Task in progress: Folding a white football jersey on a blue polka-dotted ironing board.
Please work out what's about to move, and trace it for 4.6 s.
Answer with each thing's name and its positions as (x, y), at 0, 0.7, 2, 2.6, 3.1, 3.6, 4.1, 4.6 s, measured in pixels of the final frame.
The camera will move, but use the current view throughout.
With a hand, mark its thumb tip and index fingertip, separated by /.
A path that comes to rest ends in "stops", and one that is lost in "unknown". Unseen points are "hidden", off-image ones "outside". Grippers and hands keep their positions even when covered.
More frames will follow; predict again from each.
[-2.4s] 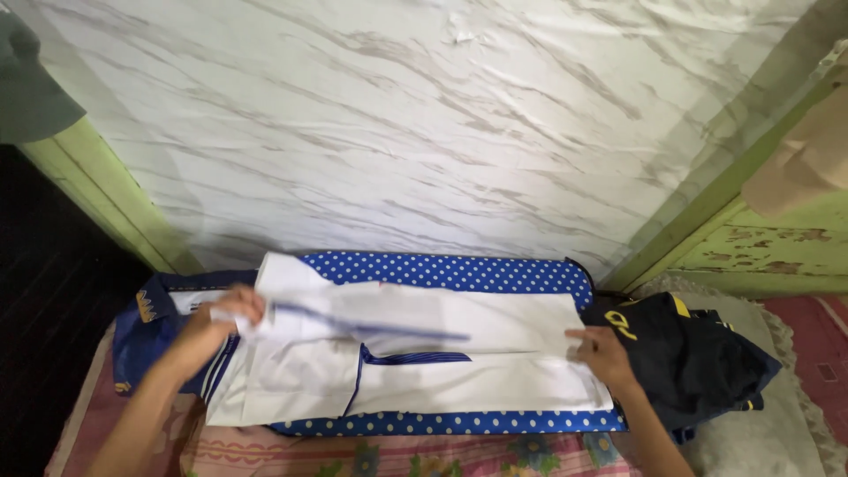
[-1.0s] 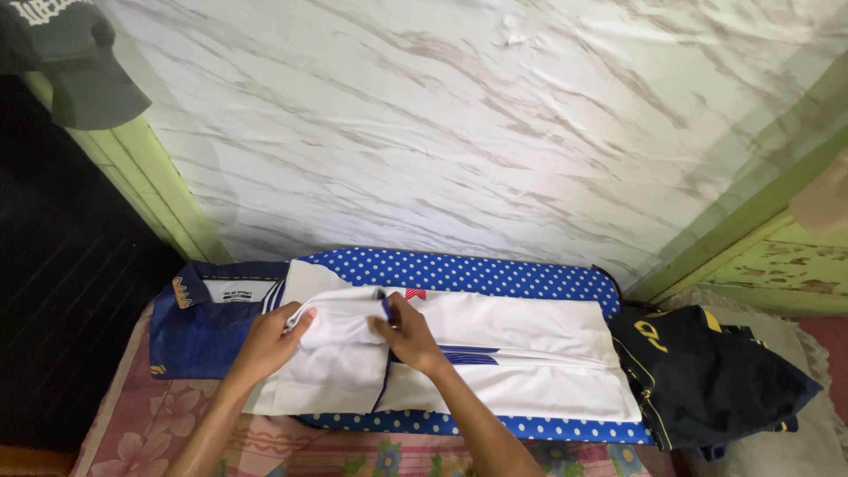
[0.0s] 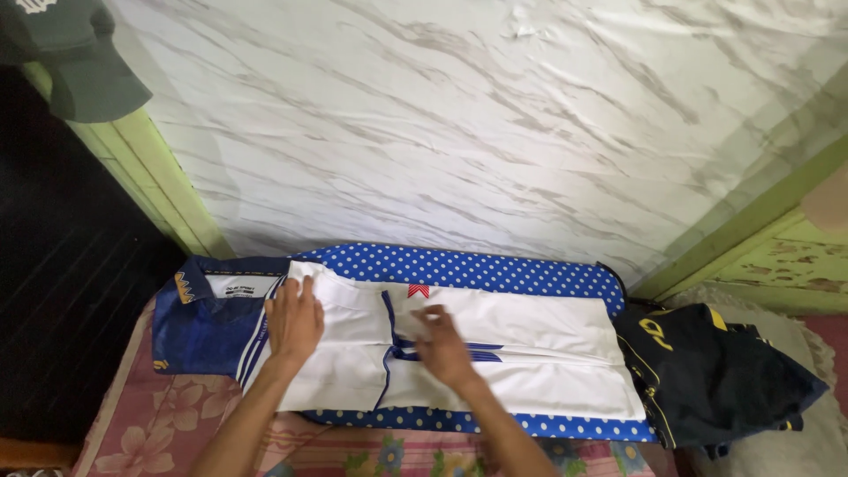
white football jersey: (444, 348) (431, 344) (435, 349) (435, 352) (428, 351) (425, 350) (399, 348) (399, 345)
left hand: (319, 303)/(309, 281) (406, 344)/(402, 313) (396, 347)/(395, 315) stops
right hand: (414, 340)/(410, 313) (588, 345)/(611, 341) (459, 319)/(470, 292) (567, 336)/(582, 314) (597, 348)/(626, 352) (593, 346)/(592, 333) (482, 353)/(497, 319) (541, 347)/(566, 331)

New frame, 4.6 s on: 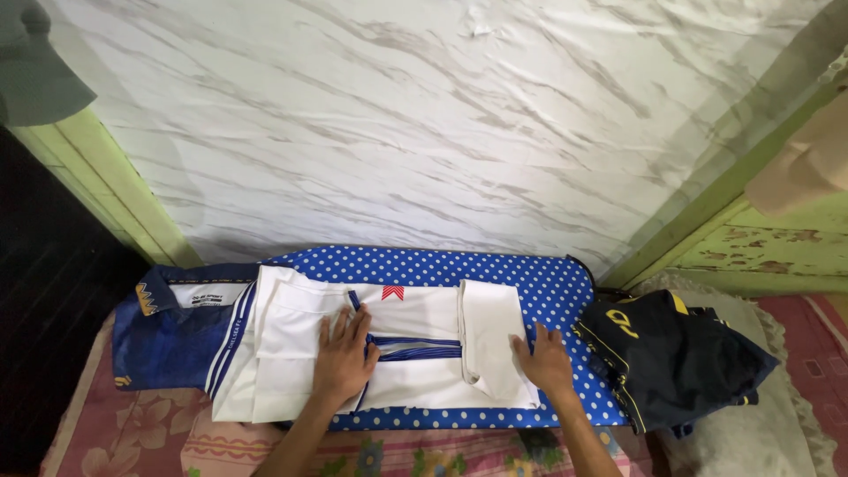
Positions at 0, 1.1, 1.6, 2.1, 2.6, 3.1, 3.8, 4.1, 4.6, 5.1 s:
white football jersey: (375, 346) (473, 348) (441, 341) (419, 336) stops
left hand: (372, 345)/(365, 314) (430, 351)/(434, 324) (419, 317)/(414, 323) (373, 328)/(367, 293) (376, 332)/(369, 305) (373, 341)/(365, 315) (374, 341)/(365, 315) (374, 341)/(365, 314) (372, 340)/(365, 313) (369, 328)/(359, 304)
right hand: (516, 340)/(539, 324) (564, 338)/(573, 308) (423, 365)/(426, 308) (453, 371)/(440, 339) (468, 374)/(457, 343) (468, 380)/(456, 344) (469, 379)/(456, 343) (468, 377)/(456, 343) (463, 374)/(455, 342) (486, 329)/(503, 312)

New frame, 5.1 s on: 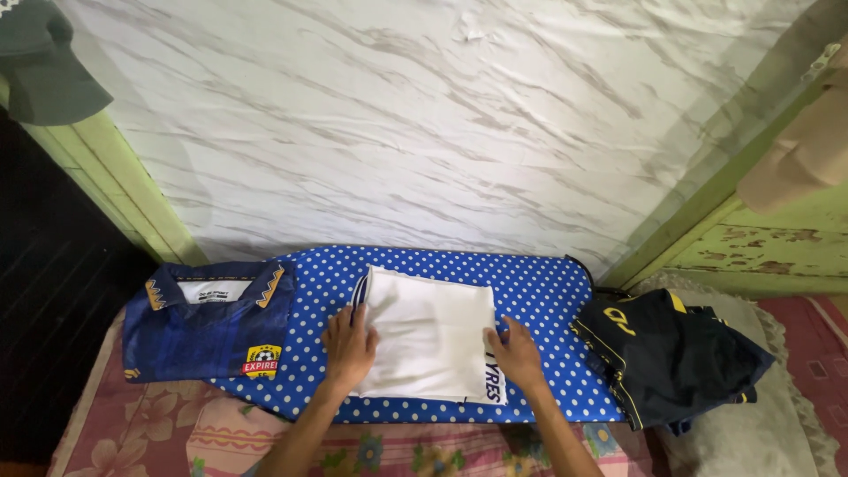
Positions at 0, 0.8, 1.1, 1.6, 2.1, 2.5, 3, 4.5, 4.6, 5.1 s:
white football jersey: (427, 337) (424, 343) (419, 355) (408, 361) (422, 337) (422, 334) stops
left hand: (373, 330)/(363, 307) (369, 375)/(378, 356) (394, 364)/(382, 327) (342, 376)/(347, 346) (380, 290)/(383, 286) (375, 311)/(365, 294) (379, 309)/(379, 291) stops
right hand: (488, 331)/(505, 314) (381, 425)/(384, 360) (399, 366)/(410, 356) (444, 311)/(438, 327) (476, 293)/(479, 299) (466, 321)/(489, 289) (484, 317)/(480, 293) (479, 316)/(478, 299) (478, 315)/(480, 300) (481, 304)/(482, 304)

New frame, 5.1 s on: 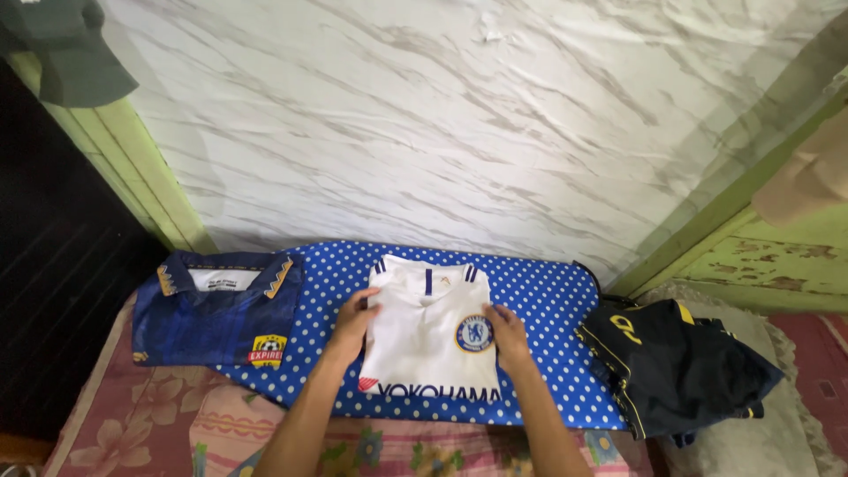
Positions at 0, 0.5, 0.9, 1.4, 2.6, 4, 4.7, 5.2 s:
white football jersey: (428, 330) (430, 312) (431, 315) (427, 329) (433, 310) (428, 347) stops
left hand: (381, 308)/(381, 291) (376, 311)/(389, 269) (385, 312)/(394, 271) (371, 329)/(366, 294) (378, 292)/(376, 303) (375, 294)/(370, 299) (363, 296)/(375, 299) (364, 329)/(370, 331)
right hand: (486, 307)/(487, 307) (489, 301)/(478, 288) (493, 303)/(482, 289) (484, 341)/(490, 313) (496, 311)/(495, 316) (470, 303)/(474, 308) (483, 313)/(482, 310) (487, 334)/(488, 339)

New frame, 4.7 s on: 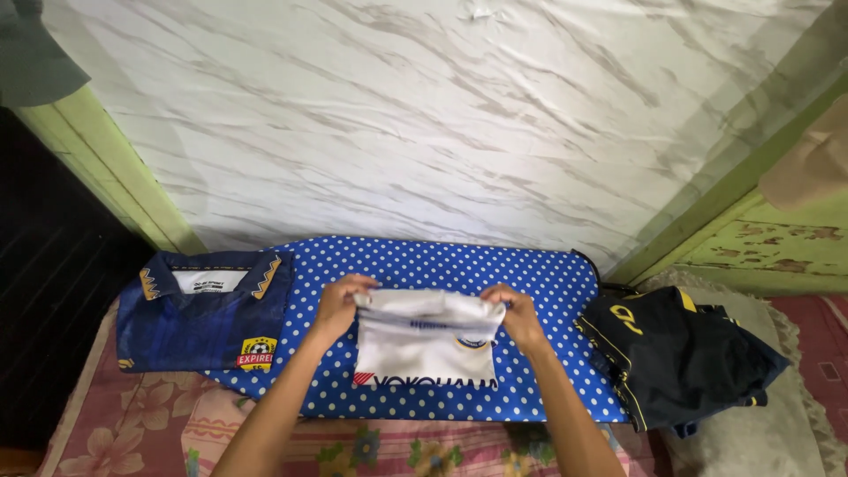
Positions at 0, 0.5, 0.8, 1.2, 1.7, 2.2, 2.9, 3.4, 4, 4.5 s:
white football jersey: (427, 338) (427, 342) (426, 337) (425, 313) (422, 315) (425, 314) (382, 301) (254, 308) (191, 321) (214, 326)
left hand: (361, 297)/(373, 300) (363, 331)/(368, 333) (360, 311)/(369, 297) (373, 267)/(361, 252) (366, 294)/(357, 282) (384, 295)/(385, 290) (330, 279)/(326, 252) (195, 282)/(190, 252) (140, 292)/(121, 258) (165, 316)/(145, 281)
right hand: (484, 312)/(483, 309) (489, 333)/(489, 338) (493, 318)/(488, 313) (489, 279)/(499, 270) (472, 299)/(494, 279) (469, 301)/(479, 304) (444, 279)/(449, 252) (326, 277)/(332, 241) (257, 303)/(269, 263) (269, 318)/(277, 278)

